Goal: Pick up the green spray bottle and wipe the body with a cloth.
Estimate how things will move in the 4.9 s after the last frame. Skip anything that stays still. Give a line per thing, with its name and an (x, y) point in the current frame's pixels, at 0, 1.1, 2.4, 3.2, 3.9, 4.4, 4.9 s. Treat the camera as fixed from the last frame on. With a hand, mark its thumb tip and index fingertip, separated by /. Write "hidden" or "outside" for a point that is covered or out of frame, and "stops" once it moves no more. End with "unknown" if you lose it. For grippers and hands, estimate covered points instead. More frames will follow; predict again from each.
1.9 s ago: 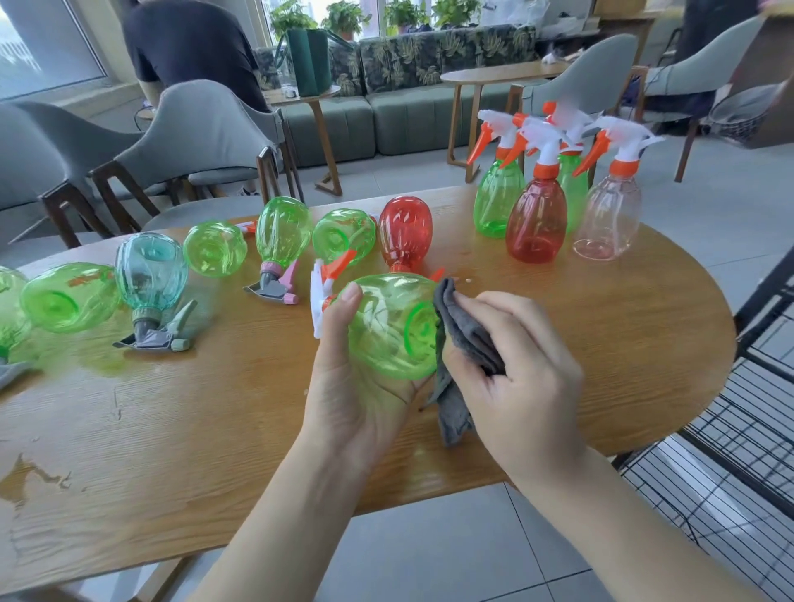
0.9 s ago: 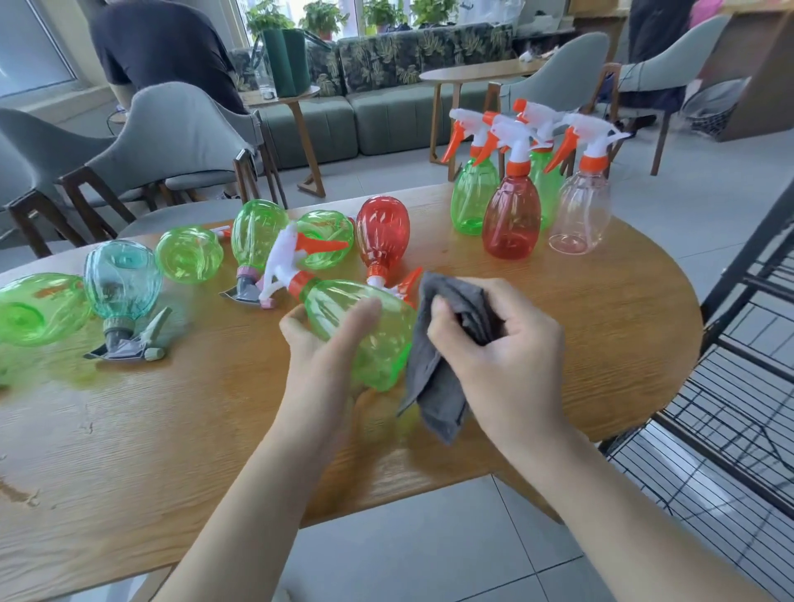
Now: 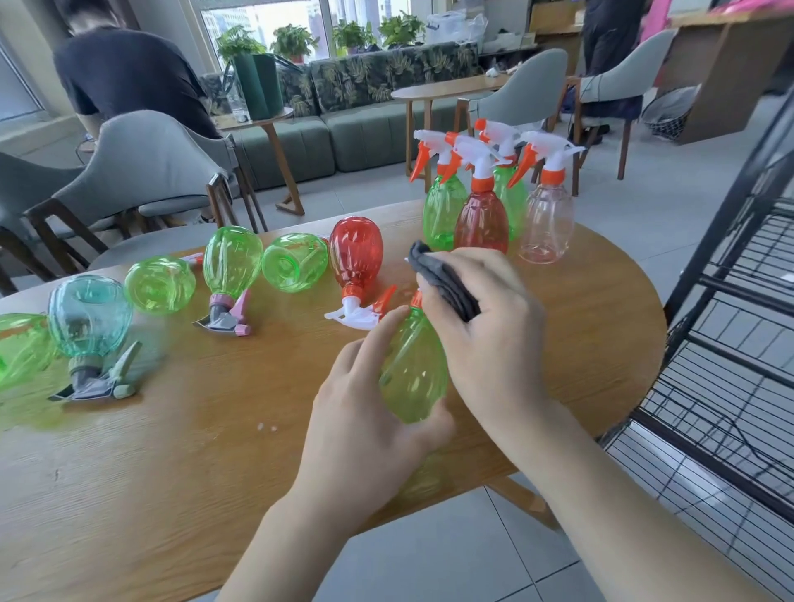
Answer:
green spray bottle with orange trigger: (411, 357) (367, 347) (381, 355) (383, 353) (412, 349) (419, 353) (401, 347)
dark gray cloth: (444, 281) (448, 330) (480, 277) (444, 313) (470, 307) (456, 315) (444, 334)
left hand: (444, 414)/(414, 310) (407, 397)/(372, 313) (400, 415)/(383, 307) (400, 414)/(381, 307) (447, 434)/(439, 331) (454, 405)/(384, 309) (442, 393)/(366, 312)
right hand: (436, 276)/(438, 254) (440, 336)/(445, 322) (484, 260)/(474, 233) (455, 280)/(424, 265) (420, 282)/(428, 305) (408, 289)/(413, 303) (427, 299)/(433, 335)

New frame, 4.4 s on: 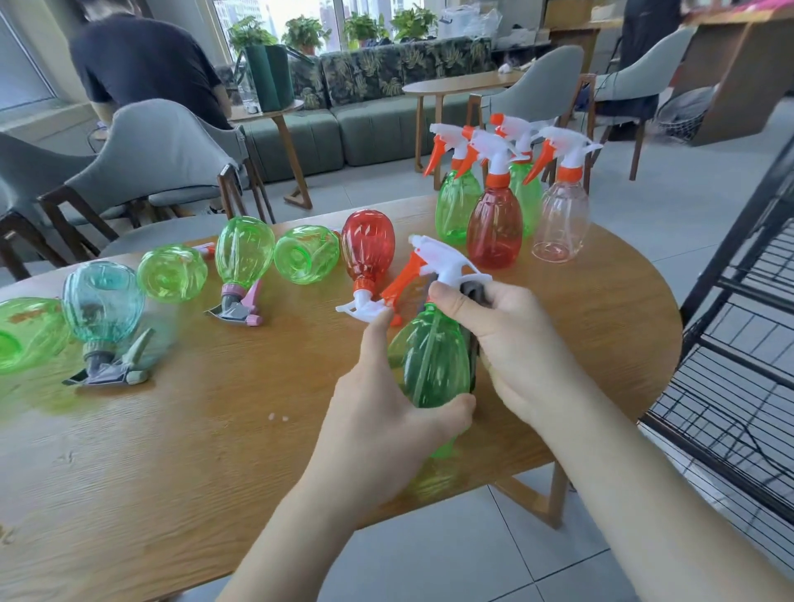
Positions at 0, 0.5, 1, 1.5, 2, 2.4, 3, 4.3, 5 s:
green spray bottle with orange trigger: (434, 348) (416, 341) (409, 346) (429, 347) (426, 362) (426, 352) (414, 350) (593, 249) (597, 242)
dark gray cloth: (473, 310) (460, 329) (435, 310) (497, 252) (425, 281) (472, 271) (462, 292) (653, 334) (593, 362)
left hand: (470, 401)/(399, 302) (457, 388)/(382, 305) (432, 388)/(373, 303) (452, 393)/(392, 292) (459, 441)/(390, 350) (451, 400)/(391, 300) (440, 398)/(379, 304) (616, 290)/(556, 232) (546, 292)/(488, 250)
right hand: (427, 283)/(429, 297) (445, 294)/(449, 331) (422, 306)/(427, 306) (489, 233)/(494, 223) (417, 284)/(414, 262) (468, 273)/(467, 247) (455, 295)/(454, 271) (693, 284)/(676, 293) (605, 282)/(577, 317)

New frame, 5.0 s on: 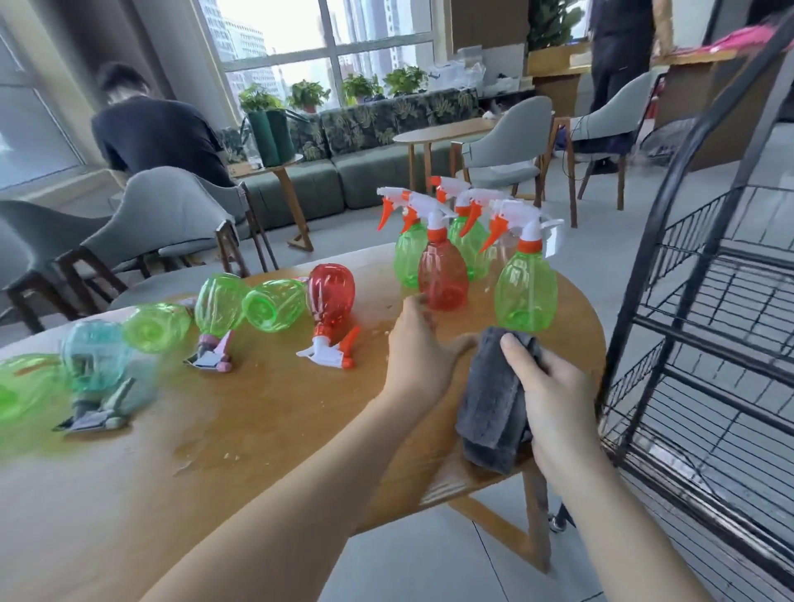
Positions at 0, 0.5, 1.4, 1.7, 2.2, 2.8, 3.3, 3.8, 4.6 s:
green spray bottle with green trigger: hidden outside outside outside outside outside (27, 468) (233, 375) (268, 402)
dark gray cloth: (496, 400) (72, 527) outside (23, 569) (111, 551) (166, 537) (195, 498) (312, 397) (328, 386)
left hand: (470, 335)/(422, 298) (23, 459)/(17, 438) outside outside outside outside (66, 500)/(41, 413) (233, 398)/(261, 358) (260, 413)/(288, 367)
right hand: (497, 328)/(488, 358) (44, 453)/(52, 493) outside outside/(29, 522) (77, 473)/(90, 507) (138, 463)/(141, 491) (172, 439)/(178, 439) (301, 343)/(298, 342) (311, 362)/(306, 346)

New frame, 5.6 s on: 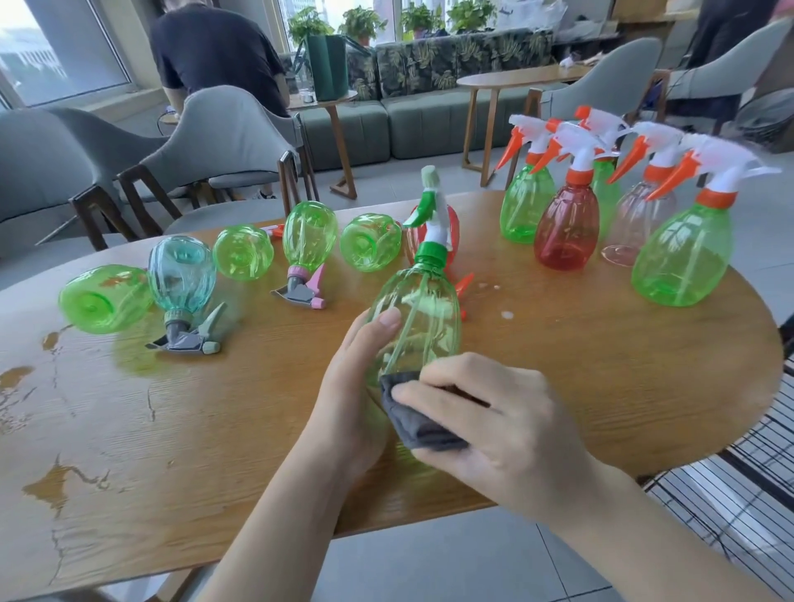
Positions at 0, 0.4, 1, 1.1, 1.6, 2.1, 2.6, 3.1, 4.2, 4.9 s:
green spray bottle with green trigger: (417, 329) (435, 346) (431, 344) (417, 326) (428, 347) (440, 351) (411, 335) (444, 360) (409, 330) (427, 351)
dark gray cloth: (417, 416) (507, 330) (490, 333) (437, 377) (487, 333) (509, 331) (409, 414) (511, 335) (426, 411) (495, 349)
left hand: (403, 310)/(424, 324) (416, 338)/(438, 313) (430, 326)/(438, 308) (407, 311)/(430, 326) (420, 336)/(442, 314) (436, 339)/(448, 314) (390, 313)/(449, 349) (420, 344)/(452, 316) (395, 308)/(433, 322) (415, 333)/(441, 311)
right hand: (415, 394)/(409, 372) (489, 291)/(476, 273) (473, 319)/(463, 297) (434, 364)/(425, 342) (475, 311)/(463, 287) (484, 304)/(474, 286) (406, 398)/(404, 369) (492, 303)/(479, 294) (419, 391)/(418, 367) (482, 321)/(472, 302)

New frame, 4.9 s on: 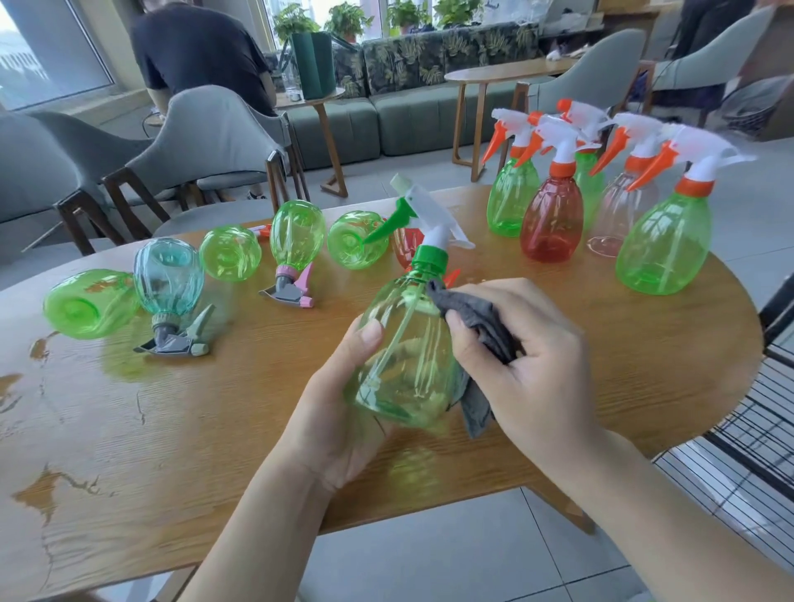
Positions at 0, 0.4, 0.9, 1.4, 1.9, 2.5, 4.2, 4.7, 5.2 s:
green spray bottle with green trigger: (409, 345) (409, 347) (398, 331) (409, 348) (384, 332) (407, 349) (418, 352) (418, 349) (402, 322)
dark gray cloth: (478, 341) (462, 336) (394, 409) (479, 340) (443, 378) (481, 325) (487, 327) (446, 371) (404, 418)
left hand: (395, 328)/(426, 306) (394, 321)/(434, 319) (373, 308)/(429, 331) (399, 332)/(431, 308) (366, 303)/(413, 311) (382, 323)/(435, 320) (400, 320)/(442, 314) (391, 316)/(417, 317) (375, 303)/(426, 325)
right hand: (464, 314)/(454, 296) (444, 324)/(434, 304) (388, 390)/(388, 360) (462, 313)/(455, 302) (428, 366)/(423, 342) (464, 298)/(453, 284) (469, 295)/(458, 285) unknown

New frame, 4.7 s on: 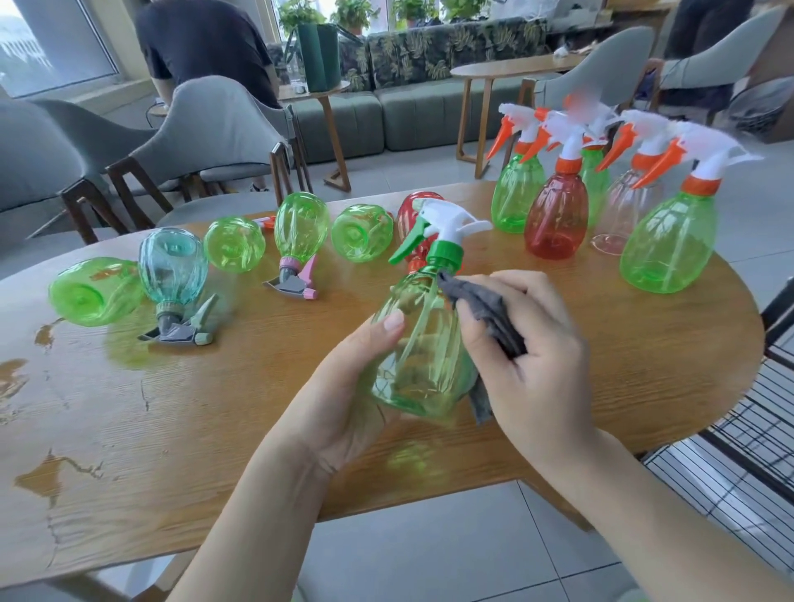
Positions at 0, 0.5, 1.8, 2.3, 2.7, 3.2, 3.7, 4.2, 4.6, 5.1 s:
green spray bottle with green trigger: (422, 341) (406, 314) (408, 320) (424, 341) (420, 340) (417, 323) (421, 337) (411, 325) (418, 344) (425, 343)
dark gray cloth: (450, 363) (407, 408) (413, 389) (492, 318) (480, 324) (441, 369) (481, 322) (414, 400) (460, 332) (494, 324)
left hand: (397, 307)/(421, 310) (380, 295)/(430, 318) (389, 295)/(437, 328) (412, 314)/(446, 304) (414, 309)/(444, 306) (399, 302)/(441, 307) (421, 314)/(438, 303) (385, 298)/(449, 346) (407, 308)/(440, 308) (411, 316)/(446, 305)

